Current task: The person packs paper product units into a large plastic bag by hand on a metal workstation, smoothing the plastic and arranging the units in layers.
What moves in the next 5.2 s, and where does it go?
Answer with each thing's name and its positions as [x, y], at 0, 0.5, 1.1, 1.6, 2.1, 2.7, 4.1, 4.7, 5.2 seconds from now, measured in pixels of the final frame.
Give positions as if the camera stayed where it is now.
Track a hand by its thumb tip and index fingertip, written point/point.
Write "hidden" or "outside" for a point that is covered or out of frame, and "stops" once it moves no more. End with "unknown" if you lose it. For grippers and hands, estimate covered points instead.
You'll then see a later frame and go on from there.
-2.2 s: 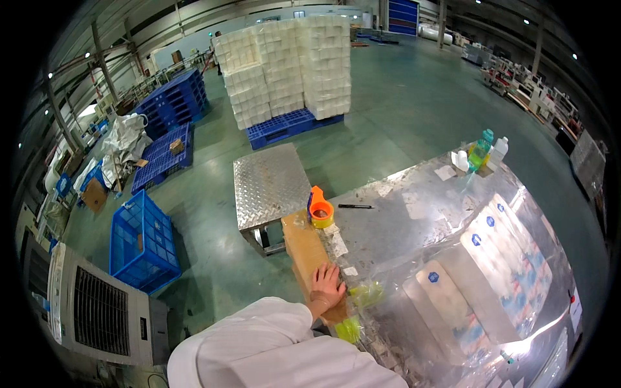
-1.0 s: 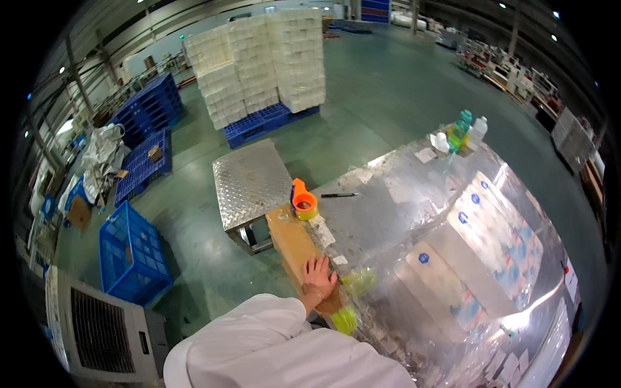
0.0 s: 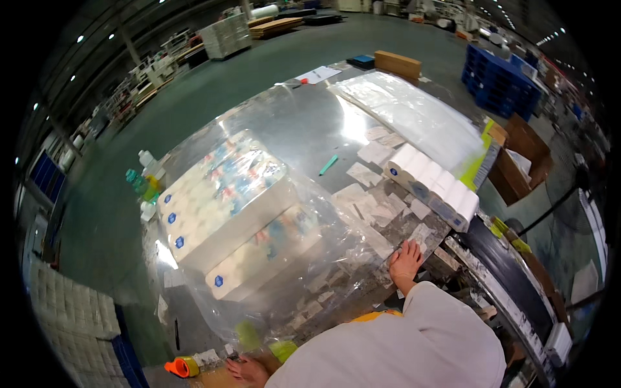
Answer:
white wrapped paper roll pack: [432, 186] [432, 186] [419, 188] [385, 216] [380, 222] [386, 238] stops
left hand: [241, 356]/[228, 359] [244, 352]/[230, 355] [316, 301]/[308, 298] [378, 240]/[365, 238] [381, 247]/[368, 241] [388, 261]/[368, 254] [131, 270]/[120, 265] [139, 259]/[129, 254] [153, 256]/[145, 248]
right hand: [399, 254]/[408, 242] [427, 229]/[432, 221] [443, 198]/[452, 190] [413, 238]/[413, 240] [403, 229]/[390, 233] [410, 252]/[395, 258] [402, 265]/[389, 273] [407, 268]/[393, 278] [408, 270]/[393, 280]

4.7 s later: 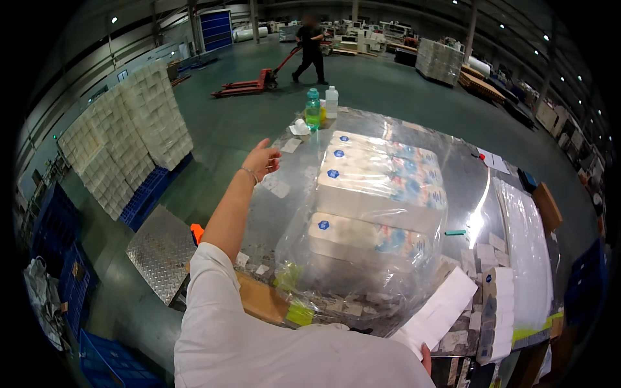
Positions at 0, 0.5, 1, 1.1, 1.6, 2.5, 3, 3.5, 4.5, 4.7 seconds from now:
white wrapped paper roll pack: [437, 310] [438, 312] [436, 311] [435, 308] [447, 315] [453, 298] [468, 317] [423, 246] [112, 288] [97, 288]
left hand: [276, 152]/[267, 141] [290, 161]/[284, 150] [342, 145]/[336, 130] [361, 143]/[356, 127] [399, 174]/[399, 167] [434, 317]/[427, 283] [419, 299]/[418, 283] [324, 288]/[326, 285] [101, 300]/[118, 302] [92, 295]/[103, 296]
right hand: [426, 347]/[409, 344] [426, 348]/[409, 346] [426, 346]/[409, 344] [425, 344]/[409, 341] [427, 350]/[415, 347] [460, 325]/[450, 311] [467, 314]/[452, 303] [440, 273]/[429, 262] [120, 275]/[129, 279] [95, 275]/[103, 281]

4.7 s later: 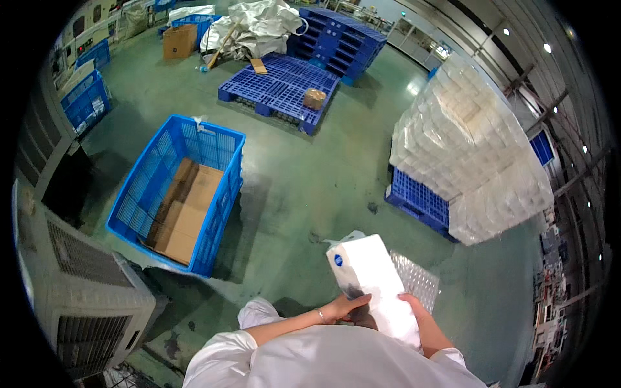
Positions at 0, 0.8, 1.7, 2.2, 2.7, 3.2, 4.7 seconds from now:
white wrapped paper roll pack: [376, 288] [362, 137] [334, 128] [361, 221] [338, 358] outside hidden
left hand: [368, 296]/[363, 302] [354, 113]/[352, 131] [341, 112]/[330, 123] [389, 208]/[375, 225] outside outside outside
right hand: [400, 296]/[388, 300] [379, 153]/[374, 160] [342, 120]/[339, 130] [359, 207]/[356, 228] [333, 361]/[317, 366] unknown

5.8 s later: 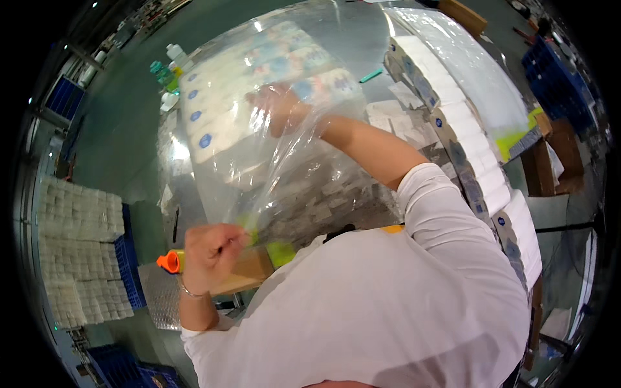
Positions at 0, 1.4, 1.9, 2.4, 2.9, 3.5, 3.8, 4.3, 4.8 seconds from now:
large clear plastic bag of paper roll packs: [262, 112] [252, 120] [252, 120] [256, 116] [260, 112] [266, 116] stops
white wrapped paper roll pack: [274, 114] [262, 122] [262, 122] hidden hidden hidden hidden hidden hidden
white wrapped paper roll pack: [422, 76] [412, 61] [459, 79] [215, 155] [292, 183] [308, 161] stops
white wrapped paper roll pack: [471, 160] [471, 160] [471, 160] [471, 160] [471, 160] [439, 108] [430, 121] [469, 141] [469, 135]
left hand: [244, 236]/[242, 233] [397, 65]/[393, 72] [309, 178]/[293, 151] [243, 190]/[240, 186] [190, 213]/[190, 219] [372, 196]/[375, 182] [388, 153]/[383, 154] [428, 130]/[422, 139] [310, 206]/[302, 171]
right hand: [273, 125]/[251, 100] [424, 63]/[410, 68] [505, 77]/[489, 67] [317, 198]/[318, 119] [314, 183]/[295, 155] [455, 114]/[464, 111] [428, 148]/[431, 146] [459, 126]/[437, 129] [489, 167]/[480, 141]

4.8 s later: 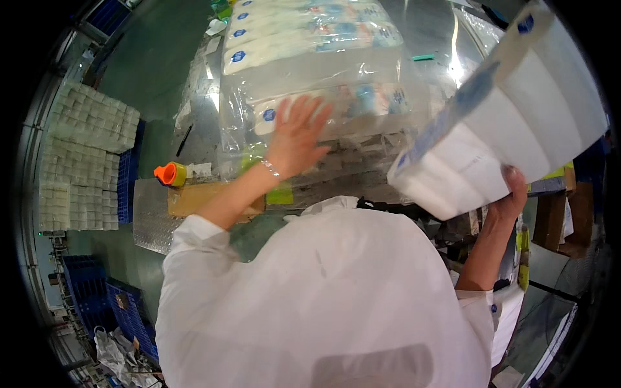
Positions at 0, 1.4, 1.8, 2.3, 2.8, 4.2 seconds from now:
large clear plastic bag of paper roll packs: [310, 63] [310, 56] [305, 67] [295, 73] [304, 65] [203, 294]
white wrapped paper roll pack: [505, 121] [324, 77] [326, 77] [326, 77] [326, 77] hidden
left hand: [326, 147]/[331, 107] [252, 155]/[250, 154] [354, 150]/[355, 142] [279, 146]/[280, 143] [225, 139]/[201, 120] [160, 367]/[165, 369]
right hand: [513, 171]/[510, 146] [373, 108]/[391, 76] [420, 122]/[435, 107] [446, 150]/[452, 134] [399, 130]/[400, 131] [413, 318]/[395, 291]

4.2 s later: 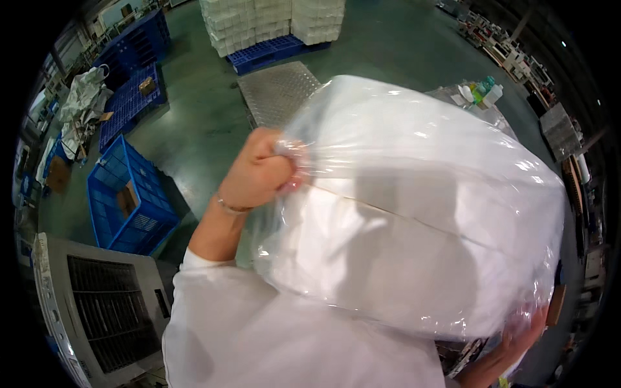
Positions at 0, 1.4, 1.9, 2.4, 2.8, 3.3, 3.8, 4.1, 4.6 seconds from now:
large clear plastic bag of paper roll packs: [408, 209] [277, 69] [301, 56] [336, 77] stops
white wrapped paper roll pack: [519, 302] [519, 302] [519, 302] [519, 302] [519, 302] [519, 302] [515, 287] [519, 282] [506, 242]
left hand: [286, 170]/[294, 182] [233, 55]/[235, 55] [291, 36]/[292, 36] [403, 184]/[414, 188] [473, 228]/[478, 229] [522, 268]/[523, 260] [505, 279]/[498, 275] [511, 280]/[501, 278] [500, 250]/[491, 243]
right hand: [537, 305]/[537, 294] [317, 57]/[318, 62] [339, 178]/[338, 178] [367, 283]/[369, 282] [417, 325]/[418, 324] [485, 324]/[485, 321] [496, 307]/[493, 306] [509, 300]/[500, 296] [509, 270]/[515, 262]

